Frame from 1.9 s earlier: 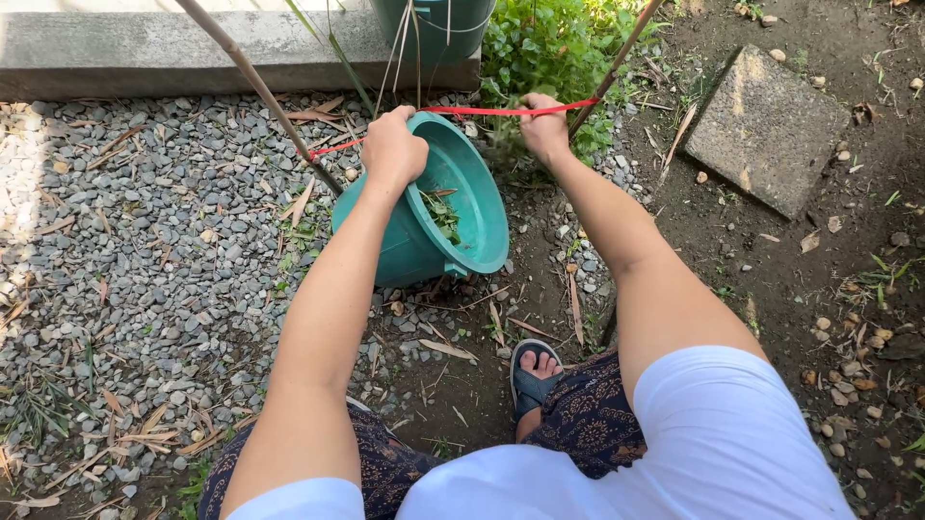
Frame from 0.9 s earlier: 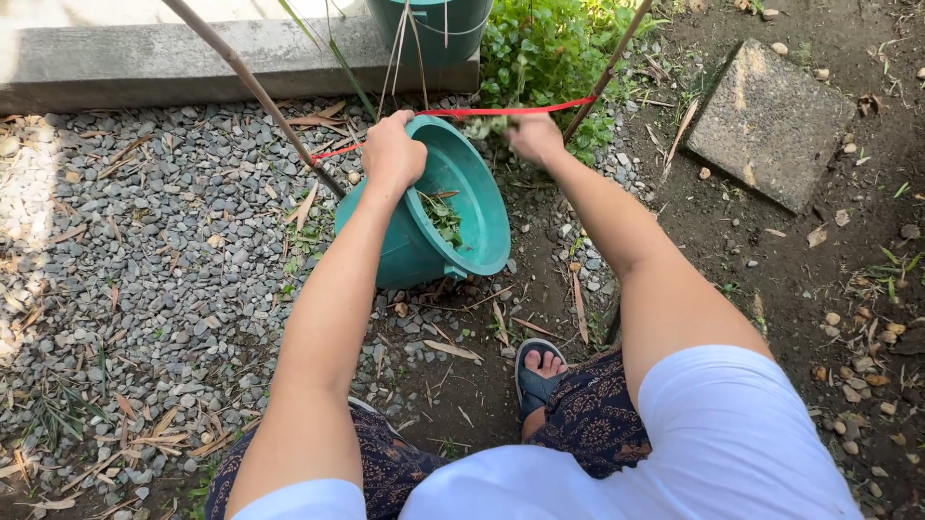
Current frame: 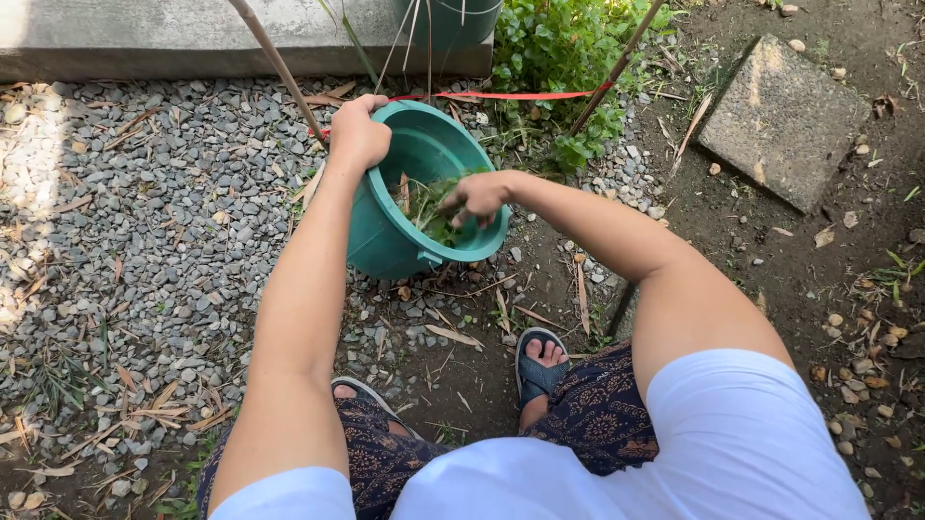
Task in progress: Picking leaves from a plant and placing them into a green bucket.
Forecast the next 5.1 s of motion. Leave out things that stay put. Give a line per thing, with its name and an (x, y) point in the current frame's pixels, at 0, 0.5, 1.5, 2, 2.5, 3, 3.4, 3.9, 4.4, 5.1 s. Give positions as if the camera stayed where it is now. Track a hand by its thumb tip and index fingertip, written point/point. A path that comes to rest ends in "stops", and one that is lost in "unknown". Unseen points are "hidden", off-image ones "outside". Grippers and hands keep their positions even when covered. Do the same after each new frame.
green plastic bucket: (422, 194) (410, 212) (412, 215) (421, 207) (411, 215) (423, 212) stops
small bunch of green leaves: hidden hidden (524, 107) (457, 210) hidden hidden hidden hidden hidden hidden
left hand: (374, 129)/(384, 101) (400, 145)/(403, 117) (410, 146)/(413, 124) (410, 131)/(413, 109) (404, 153)/(410, 121) (410, 153)/(413, 119) (411, 150)/(414, 116) (411, 146)/(412, 117) (410, 138)/(413, 109) (407, 152)/(412, 119)
right hand: (453, 228)/(439, 218) (518, 139)/(515, 136) (510, 101)/(508, 112) (472, 194)/(446, 190) (497, 143)/(475, 118) (520, 115)/(520, 118) (522, 147)/(531, 139) (532, 185)/(540, 171) (489, 150)/(496, 147) (508, 157)/(500, 146)

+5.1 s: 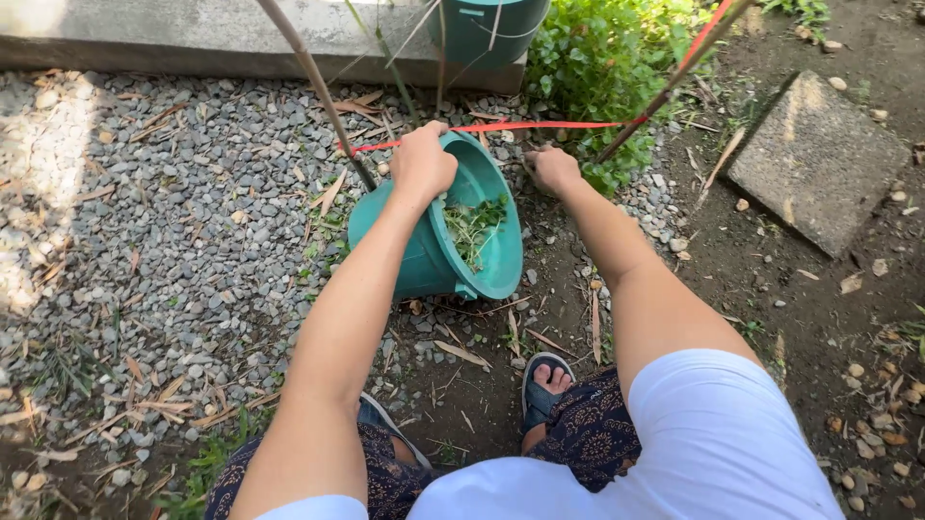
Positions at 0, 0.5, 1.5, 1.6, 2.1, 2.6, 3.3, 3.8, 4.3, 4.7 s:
green plastic bucket: (444, 222) (444, 226) (462, 210) (461, 208) (459, 208) (459, 195) stops
left hand: (436, 159)/(444, 127) (439, 165)/(448, 129) (458, 150)/(468, 114) (457, 149)/(467, 113) (457, 149)/(469, 116) (460, 134)/(469, 100) (458, 145)/(468, 110) (464, 141)/(473, 104) (461, 139)/(471, 103) (461, 132)/(468, 100)
right hand: (533, 169)/(526, 156) (532, 178)/(525, 174) (557, 161)/(546, 155) (554, 159)/(546, 156) (547, 155)/(548, 153) (521, 160)/(504, 155) (566, 151)/(566, 159) (562, 163)/(575, 158) (554, 180)/(555, 179) (526, 143)/(524, 143)

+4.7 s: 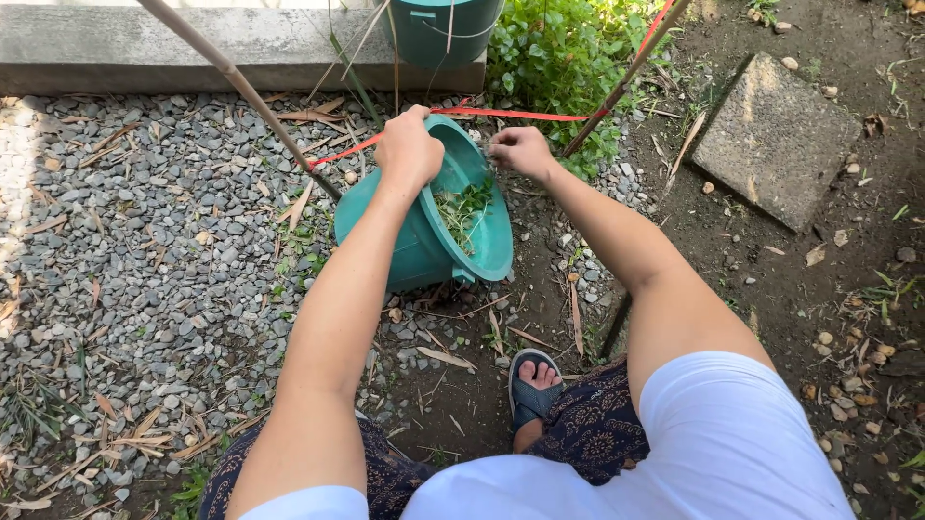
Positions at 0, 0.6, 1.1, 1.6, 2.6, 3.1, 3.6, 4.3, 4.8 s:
green plastic bucket: (432, 209) (435, 209) (436, 204) (454, 209) (494, 178) (482, 170) (484, 164) (499, 168) (490, 175)
left hand: (421, 145)/(426, 111) (419, 149)/(425, 115) (425, 144)/(429, 109) (438, 147)/(444, 114) (452, 147)/(447, 126) (468, 130)/(467, 106) (464, 136)/(461, 107) (479, 130)/(474, 98) (487, 143)/(483, 105)
right hand: (490, 148)/(488, 148) (523, 156)/(526, 154) (537, 147)/(537, 151) (509, 176)/(508, 172) (567, 187)/(549, 173) (546, 194)/(542, 181) (563, 189)/(565, 169) (568, 189)/(578, 174) (575, 178)/(575, 176)

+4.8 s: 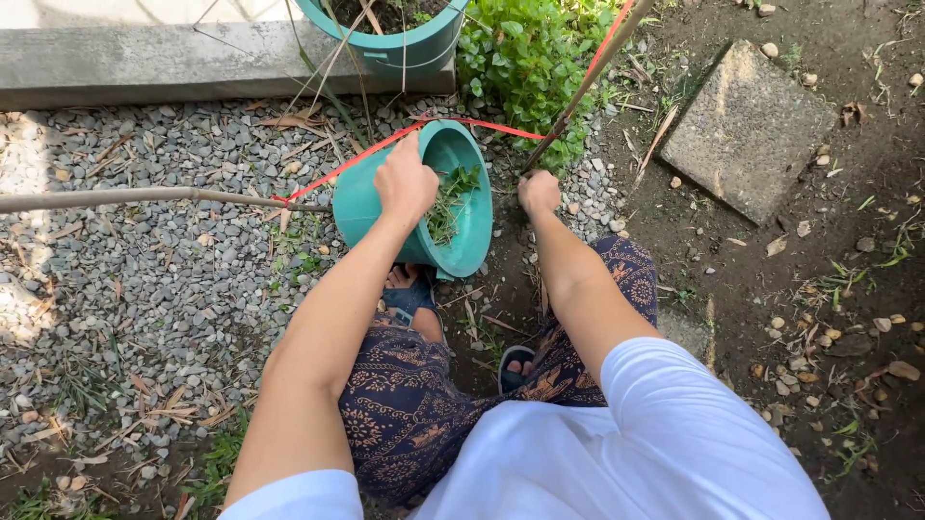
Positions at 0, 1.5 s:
green plastic bucket: (419, 199) (406, 186)
left hand: (413, 171)/(411, 133) (390, 152)/(389, 121)

